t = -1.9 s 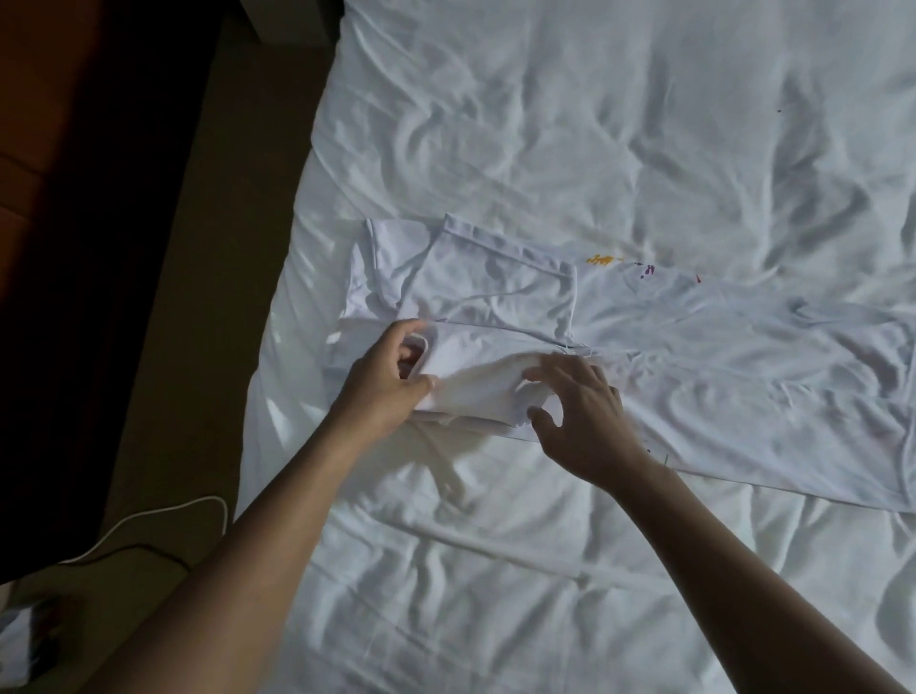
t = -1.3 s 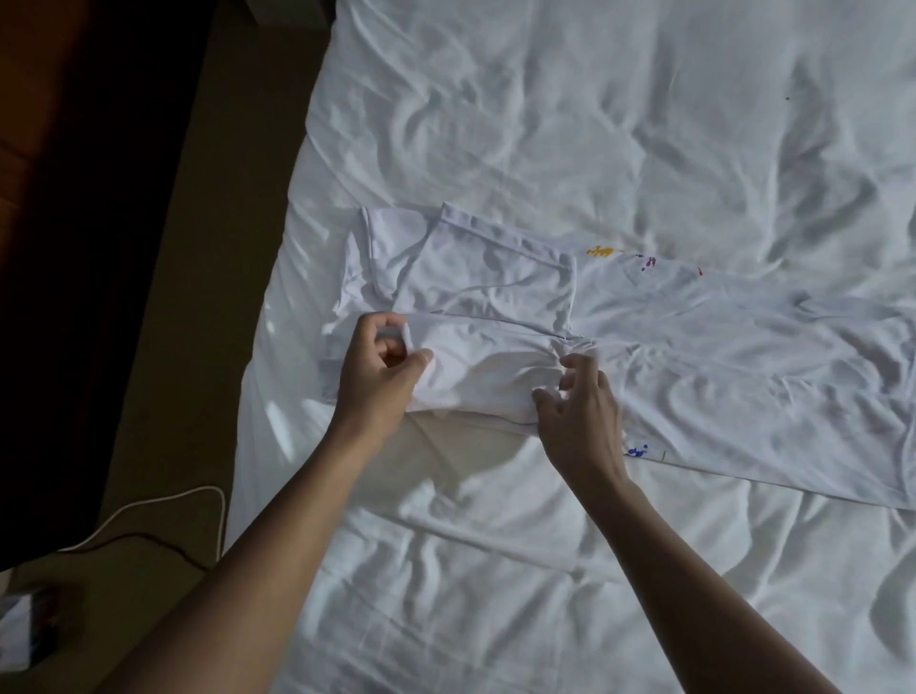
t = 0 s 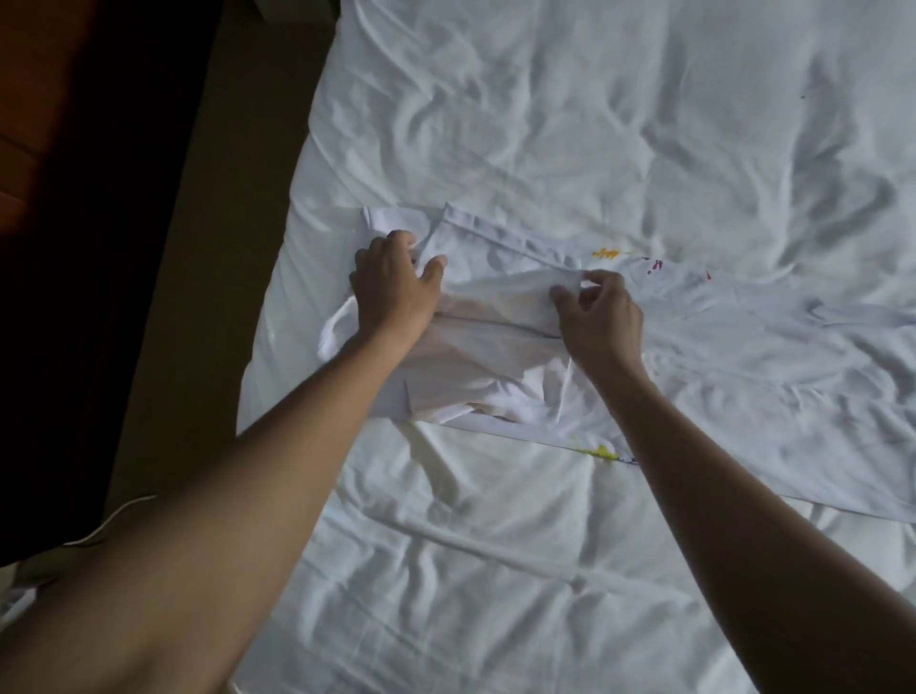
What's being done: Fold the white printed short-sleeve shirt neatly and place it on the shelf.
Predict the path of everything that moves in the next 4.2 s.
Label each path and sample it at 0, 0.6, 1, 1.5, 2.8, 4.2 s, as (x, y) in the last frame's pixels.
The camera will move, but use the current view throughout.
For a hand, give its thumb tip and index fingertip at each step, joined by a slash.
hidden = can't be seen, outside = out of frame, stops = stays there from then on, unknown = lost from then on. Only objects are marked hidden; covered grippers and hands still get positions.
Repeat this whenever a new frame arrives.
white printed short-sleeve shirt: (633, 358) (633, 360) (632, 360) (631, 361) (612, 353) (702, 375)
left hand: (440, 257)/(416, 247) (409, 274)/(394, 258) (412, 348)/(398, 375) (402, 340)/(380, 303) (527, 349)/(522, 297) outside
right hand: (561, 286)/(587, 280) (566, 287)/(591, 265) (550, 372)/(561, 388) (555, 374)/(582, 362) (768, 346)/(791, 306) outside

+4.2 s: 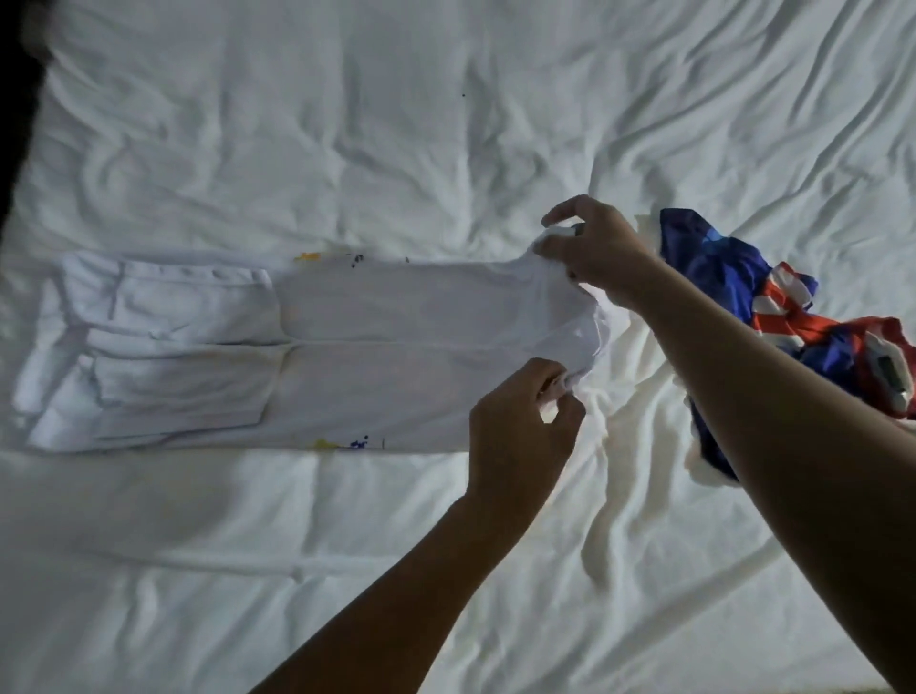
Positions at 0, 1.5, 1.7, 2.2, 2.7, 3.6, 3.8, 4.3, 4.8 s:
white printed short-sleeve shirt: (332, 352) (241, 367) (231, 373) (207, 350) (339, 343) (423, 390) (425, 394) (427, 400) (433, 458)
left hand: (562, 394)/(562, 391) (62, 420)/(12, 420) (36, 420)/(49, 442) (74, 382)/(54, 379) (428, 443)/(429, 439) (395, 484)/(401, 501) (334, 456)/(325, 459) (316, 425)/(303, 449) (326, 518)/(314, 522)
right hand: (537, 249)/(545, 231) (167, 263)/(177, 243) (80, 274)/(111, 237) (127, 217)/(109, 213) (453, 262)/(410, 254) (522, 363)/(544, 348) (530, 399)/(571, 394) (484, 505)/(495, 527) (520, 533)/(528, 546)

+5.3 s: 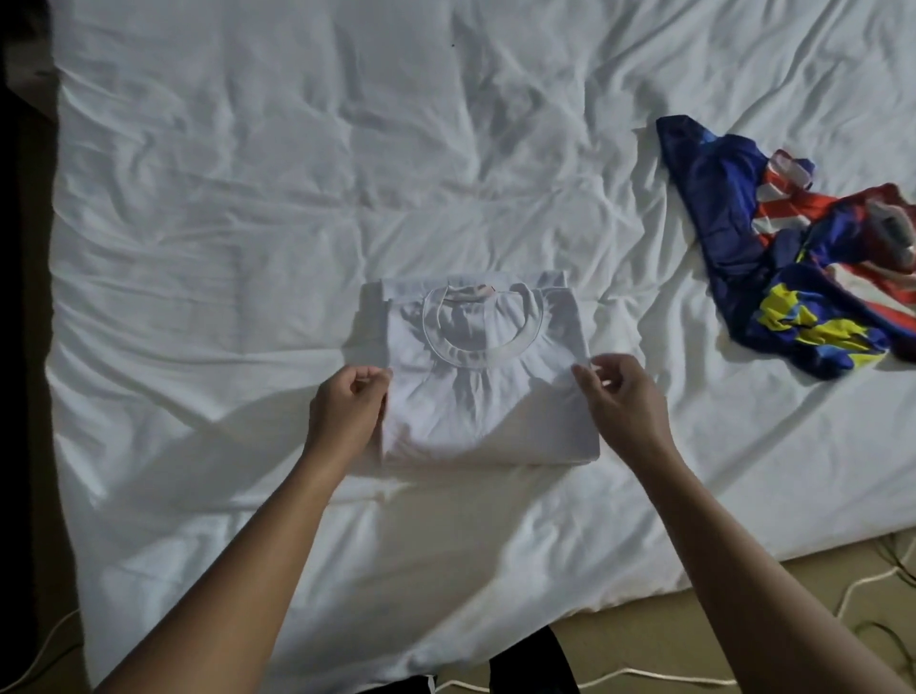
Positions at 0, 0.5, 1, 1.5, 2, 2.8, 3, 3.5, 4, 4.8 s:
white printed short-sleeve shirt: (487, 372) (487, 373) (490, 358) (491, 362) (482, 360) (482, 365) (435, 370) outside hidden hidden
left hand: (387, 370)/(385, 381) (398, 311)/(384, 318) (422, 320)/(407, 290) (455, 375)/(448, 331) (422, 330)/(406, 286) (392, 392)/(391, 327) (314, 424)/(293, 331) outside unknown
right hand: (579, 365)/(593, 363) (561, 289)/(566, 291) (547, 300)/(578, 267) (543, 334)/(559, 289) (535, 311)/(550, 266) (571, 368)/(563, 322) (564, 365)/(547, 297) outside unknown

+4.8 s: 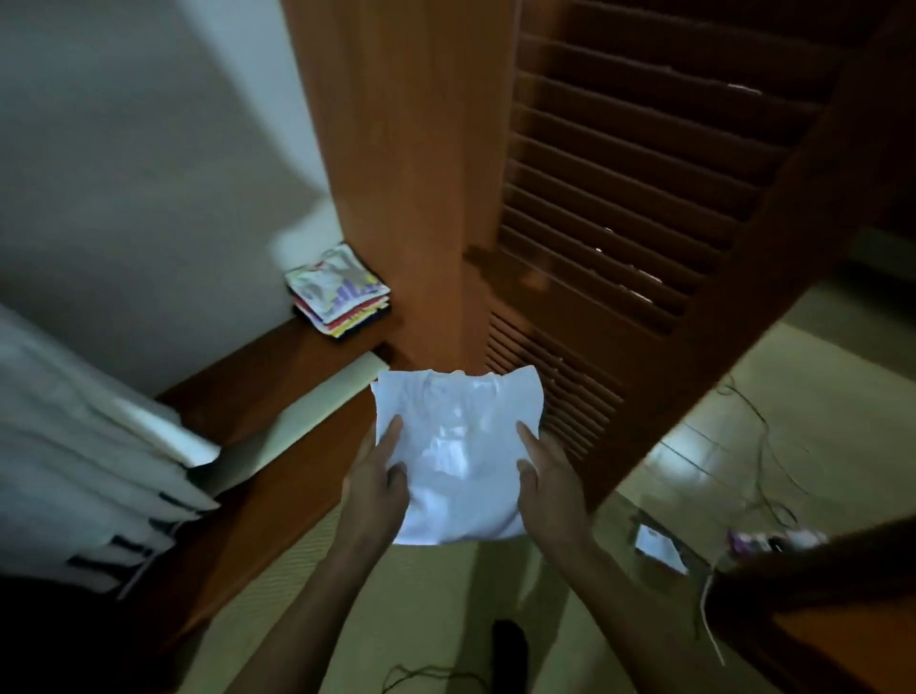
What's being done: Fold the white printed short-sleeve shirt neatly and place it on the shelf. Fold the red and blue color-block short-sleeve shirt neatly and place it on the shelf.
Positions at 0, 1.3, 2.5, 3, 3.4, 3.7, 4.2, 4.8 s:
white printed short-sleeve shirt: (458, 455) (332, 267) (331, 270) (331, 275) (331, 275) (331, 275) hidden hidden
left hand: (396, 470)/(399, 421) (303, 284)/(292, 267) (311, 301)/(301, 295) (296, 267)/(300, 258) (368, 233)/(380, 236) (492, 288)/(504, 286) (784, 557)/(817, 576) outside
right hand: (519, 470)/(520, 426) (366, 258)/(358, 246) (344, 287)/(339, 274) (356, 261)/(366, 266) (427, 267)/(438, 260) (538, 349)/(552, 340) (800, 692)/(841, 693) outside

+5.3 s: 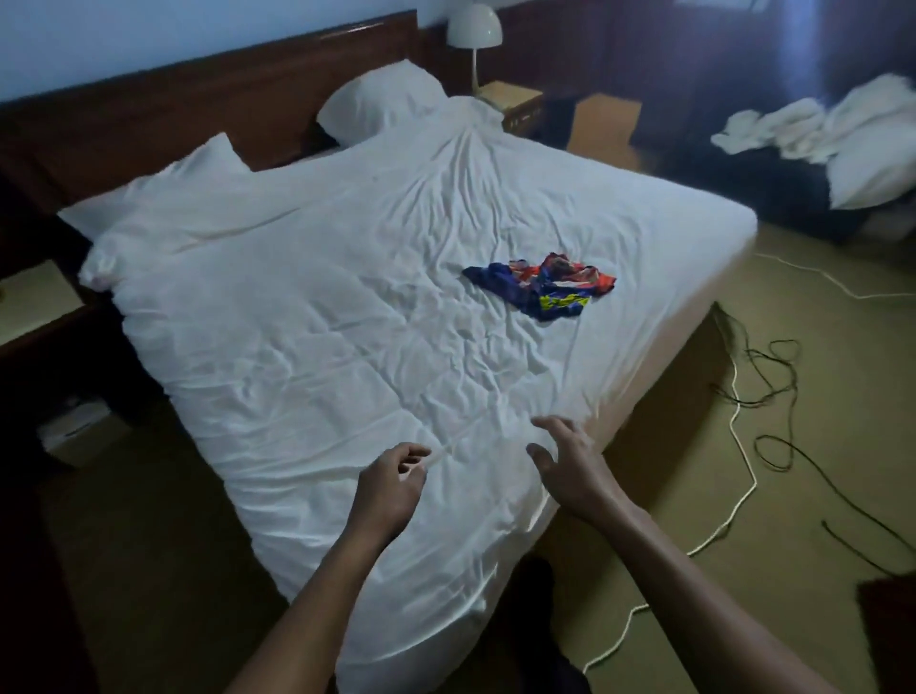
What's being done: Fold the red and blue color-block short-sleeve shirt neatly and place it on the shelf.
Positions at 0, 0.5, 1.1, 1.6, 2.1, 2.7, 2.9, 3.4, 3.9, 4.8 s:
red and blue color-block shirt: (544, 285) (544, 285) (544, 281) (531, 322) (484, 398) (453, 429) (447, 385) (431, 229) (419, 234) (458, 230)
left hand: (421, 467)/(432, 456) (494, 367)/(485, 359) (500, 398)/(487, 381) (496, 387)/(484, 379) (456, 425)/(452, 431) (424, 461)/(404, 458) (429, 362)/(392, 341) (387, 167)/(360, 165) (354, 157)/(334, 155) (398, 96)/(407, 87)
right hand: (531, 446)/(531, 421) (564, 333)/(563, 323) (548, 317)/(543, 306) (529, 362)/(516, 353) (475, 450)/(463, 434) (460, 378)/(456, 377) (449, 331)/(428, 332) (430, 128)/(434, 119) (438, 110)/(447, 104) (456, 195)/(454, 190)

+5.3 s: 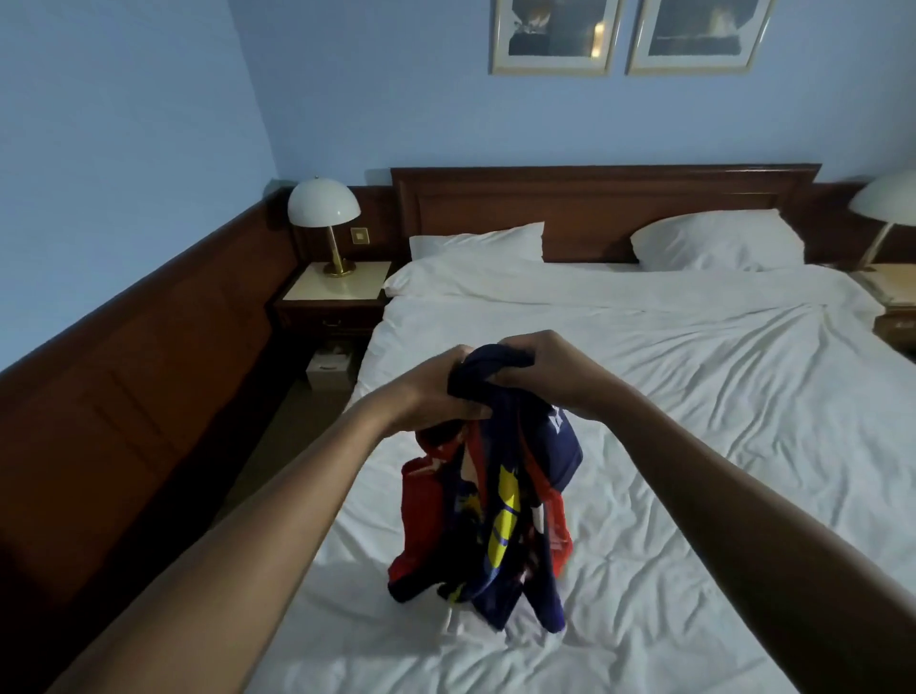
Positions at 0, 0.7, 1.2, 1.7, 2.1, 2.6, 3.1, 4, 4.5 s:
red and blue color-block shirt: (490, 489) (420, 456) (462, 505) (502, 364) (507, 296) (494, 466) (484, 503) (499, 511) (504, 519)
left hand: (485, 411)/(486, 378) (354, 350)/(372, 347) (381, 391)/(383, 395) (417, 254)/(416, 257) (435, 249)/(437, 240) (369, 516)/(381, 512) (379, 631)/(391, 624) (461, 627)/(467, 610) (488, 656)/(497, 642)
right hand: (491, 376)/(485, 370) (488, 438)/(484, 429) (561, 472)/(576, 476) (604, 294)/(603, 295) (598, 287)/(590, 283) (571, 542)/(560, 541) (559, 680)/(550, 665) (673, 610)/(677, 611) (662, 644)/(670, 645)

